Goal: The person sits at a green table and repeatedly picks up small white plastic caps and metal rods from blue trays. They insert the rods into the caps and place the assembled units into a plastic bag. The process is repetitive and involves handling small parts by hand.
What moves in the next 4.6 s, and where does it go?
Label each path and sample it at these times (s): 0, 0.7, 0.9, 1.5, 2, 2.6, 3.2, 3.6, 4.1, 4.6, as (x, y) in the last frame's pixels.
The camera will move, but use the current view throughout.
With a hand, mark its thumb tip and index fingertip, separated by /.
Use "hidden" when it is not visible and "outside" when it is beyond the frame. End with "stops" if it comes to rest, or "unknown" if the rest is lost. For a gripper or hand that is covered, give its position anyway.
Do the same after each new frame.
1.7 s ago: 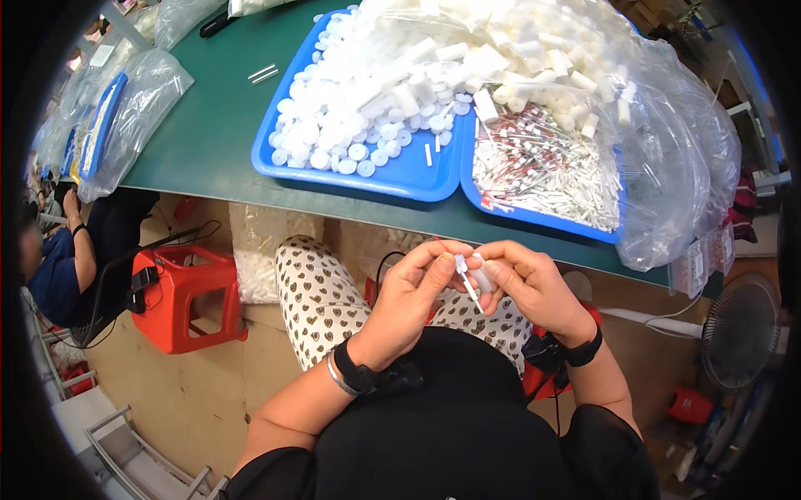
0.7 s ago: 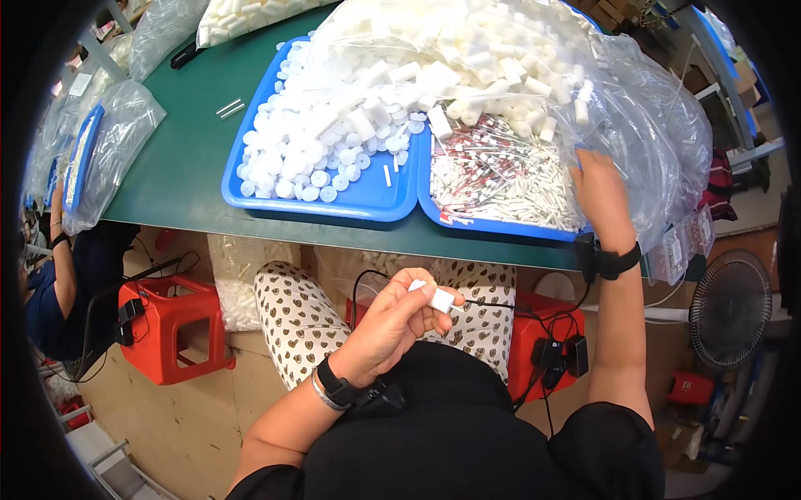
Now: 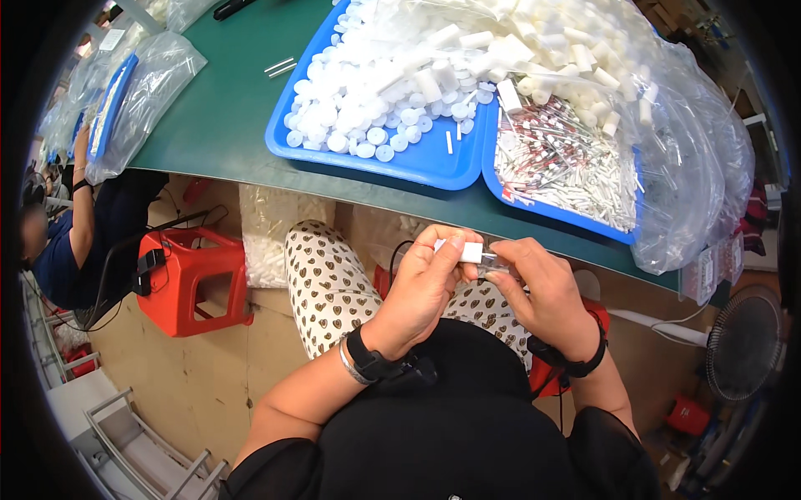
white cap with rod fitted: (441, 246) (455, 271) (456, 259) (440, 270) (440, 258) (435, 263) (437, 260) hidden hidden hidden
white foam cylinder: (471, 252) (467, 269) (475, 265) (450, 274) (453, 267) (449, 274) (452, 256) hidden hidden hidden
left hand: (456, 237)/(471, 240) (479, 270)/(494, 234) (449, 238)/(481, 217) (430, 253)/(456, 242) (424, 246)/(457, 238) (424, 242)/(466, 243) (421, 259)/(438, 259) (422, 236)/(433, 233) (456, 124)/(461, 101) (458, 128)/(457, 117)
right hand: (496, 277)/(500, 252) (467, 282)/(467, 262) (465, 275)/(471, 251) (443, 280)/(448, 265) (442, 273)/(446, 260) (457, 260)/(436, 282) (448, 260)/(454, 252) (459, 274)/(463, 260) (556, 159)/(560, 153) (554, 186)/(560, 181)

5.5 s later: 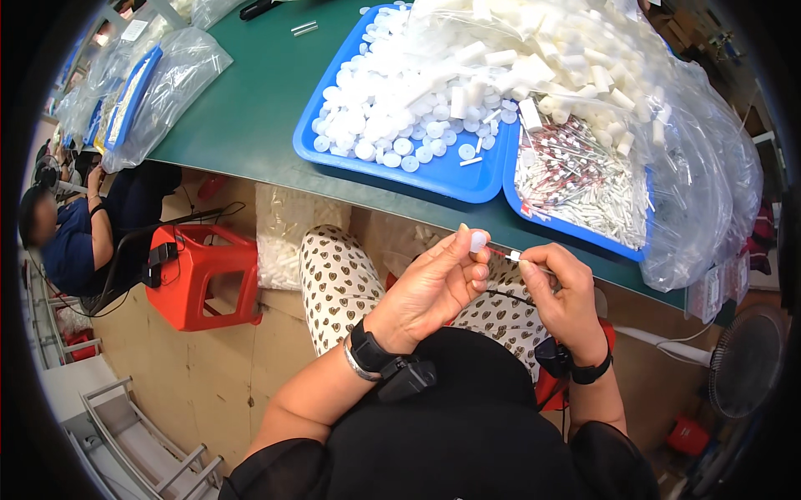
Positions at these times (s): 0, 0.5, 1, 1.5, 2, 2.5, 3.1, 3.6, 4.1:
round white plastic cap: (478, 240) (484, 244) (495, 254) (476, 248) (480, 253) (472, 241) (485, 222) (504, 240) (493, 242)
thin rod with red wires: (509, 254) (512, 257) (505, 259) (496, 260) (500, 264) (496, 253) (508, 235) (514, 244) (511, 257)
thin white sleeve: hidden hidden hidden hidden hidden hidden (542, 248) (523, 250) (520, 263)
left hand: (456, 226)/(483, 238) (471, 239)/(484, 241) (483, 253)/(498, 255) (462, 244)/(474, 246) (469, 246)/(478, 246) (459, 239)/(473, 232) (473, 222)/(489, 207) (498, 246)/(506, 218) (481, 239)/(498, 226)
right hand: (524, 267)/(525, 265) (524, 268)/(529, 266) (509, 269)/(514, 269) (547, 245)/(550, 235) (592, 211)/(594, 207) (592, 207)/(593, 200) (546, 255)/(549, 243) (524, 258)/(524, 250) (531, 119)/(540, 112)

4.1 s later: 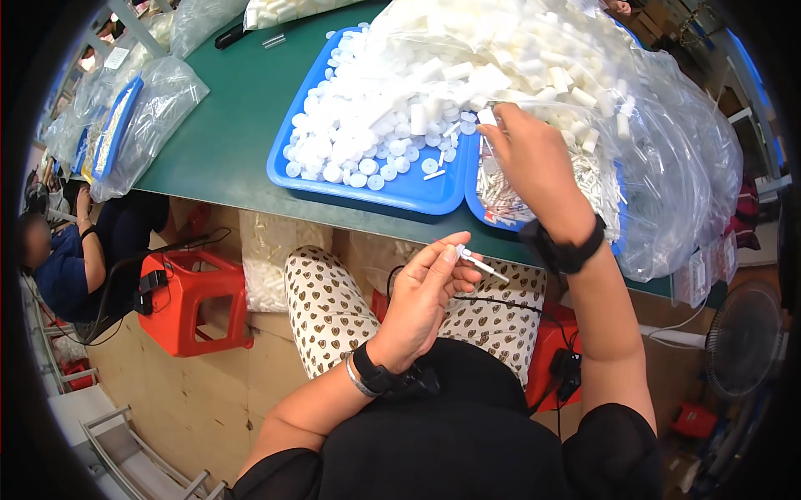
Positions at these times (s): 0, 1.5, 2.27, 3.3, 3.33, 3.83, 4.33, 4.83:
round white plastic cap: (461, 251) (459, 276) (448, 289) (428, 281) (427, 281) (430, 285) (433, 288) (426, 284)
thin rod with red wires: (479, 264) (489, 306) hidden (472, 283) (472, 285) hidden hidden hidden
white foam cylinder: (487, 119) (470, 294) (464, 304) (454, 282) (455, 284) (464, 294) (448, 289) (439, 284)
left hand: (448, 250)/(464, 235) (451, 279)/(463, 266) (469, 296)/(475, 284) (444, 270)/(451, 273) (445, 272)/(451, 275) (446, 275)/(470, 254) (431, 269)/(462, 253) (418, 264)/(448, 251)
right hand: (489, 129)/(498, 121) (475, 284)/(469, 280) (600, 173)/(600, 159) (471, 295)/(472, 271) (471, 297)/(471, 273) (453, 306)/(451, 283) (447, 301)/(451, 277) (438, 296)/(442, 272)

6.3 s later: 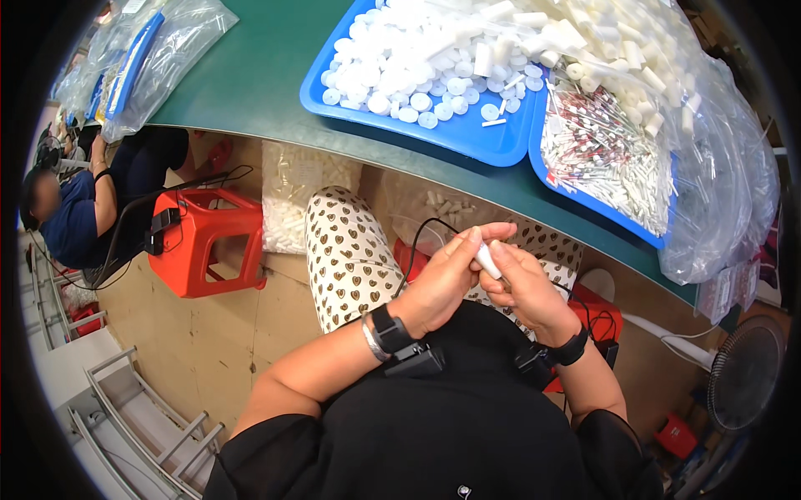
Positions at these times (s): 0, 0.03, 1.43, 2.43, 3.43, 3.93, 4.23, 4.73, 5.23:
round white plastic cap: (478, 245) (478, 247) (461, 258) hidden hidden hidden hidden hidden hidden
white foam cylinder: (488, 261) (487, 262) (465, 266) hidden hidden hidden hidden hidden hidden
round white plastic cap: hidden hidden hidden hidden (501, 210) (491, 212) (494, 210) (506, 226) (502, 225)
thin rod with red wires: hidden hidden hidden hidden (533, 226) (526, 227) (523, 231) (515, 234) (510, 232)
left hand: (472, 227)/(506, 228) (473, 229)/(506, 230) (460, 236)/(484, 244) (514, 101)/(523, 81) (483, 187)/(509, 192) (472, 195)/(498, 195) (486, 208)/(494, 197) (494, 223)/(511, 219) (490, 215)/(507, 215)
right hand: (496, 239)/(475, 263) (495, 239)/(474, 263) (457, 274)/(466, 253) (559, 98)/(558, 86) (533, 233)/(537, 222) (538, 239)/(541, 227) (539, 243)/(542, 230) (522, 243)/(523, 239) (516, 245)/(517, 238)

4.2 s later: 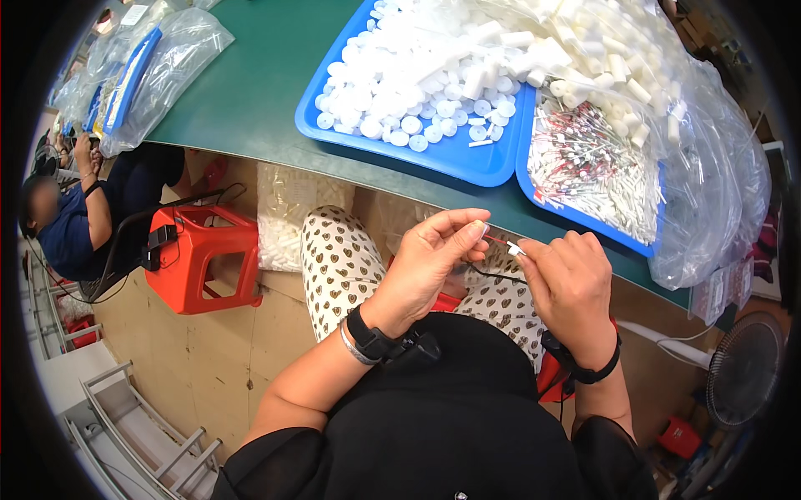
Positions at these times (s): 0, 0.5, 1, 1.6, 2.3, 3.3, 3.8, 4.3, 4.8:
round white plastic cap: (483, 229) (496, 243) (492, 242) (478, 240) (450, 213) (451, 206) (461, 221) stops
thin rod with red wires: (512, 247) (504, 251) (499, 249) (496, 263) (475, 233) (475, 213) (475, 226) (472, 227) (476, 240)
thin white sleeve: (481, 144) (481, 144) (481, 144) hidden hidden (496, 218) (487, 228) (479, 230) (482, 247)
left hand: (475, 227)/(483, 215) (483, 241)/(500, 236) (479, 234)/(496, 232) (464, 230)/(487, 229) (433, 205)/(457, 199) (440, 203)/(458, 184) (453, 224)/(467, 200) (449, 224)/(463, 201) (440, 211)/(468, 204)
right hand: (527, 258)/(530, 247) (511, 259)/(512, 255) (506, 261)/(506, 255) (487, 151)/(490, 150) (485, 144)/(489, 142) (503, 223)/(497, 210) (496, 198)/(466, 206) (482, 240)/(486, 237) (497, 105)/(483, 86)

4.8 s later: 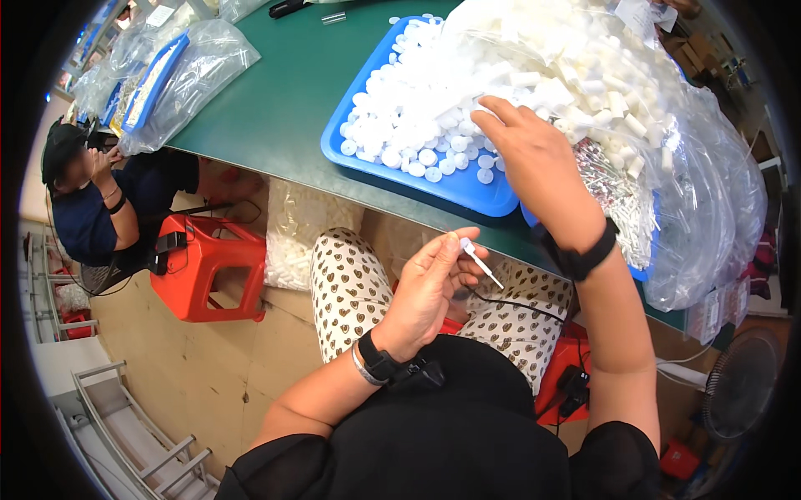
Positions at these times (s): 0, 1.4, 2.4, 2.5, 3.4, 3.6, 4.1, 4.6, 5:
round white plastic cap: (466, 244) (480, 264) (461, 265) (470, 265) (474, 282) (476, 279) (465, 280) (464, 281) (461, 276)
thin rod with red wires: (482, 265) (513, 301) (507, 282) (517, 282) hidden hidden hidden hidden hidden
white foam cylinder: hidden (495, 279) (488, 275) (497, 276) (485, 282) (493, 285) (476, 283) stops
clear tube: hidden hidden (613, 250) (551, 280) hidden hidden hidden hidden hidden
left hand: (451, 237)/(475, 232) (494, 274)/(498, 237) (480, 258)/(494, 264) (488, 258)/(501, 262) (496, 286)/(515, 258) (474, 261)/(505, 248) (460, 261)/(489, 251) (454, 263)/(487, 258) (448, 265)/(481, 260)
right hand: (505, 142)/(493, 124) (513, 281)/(515, 269) (614, 262)/(621, 241) (555, 296)/(561, 273) (486, 300)/(488, 276) (487, 295)/(495, 271) (471, 292)/(477, 272) (465, 292)/(472, 275) (465, 286)/(465, 280)

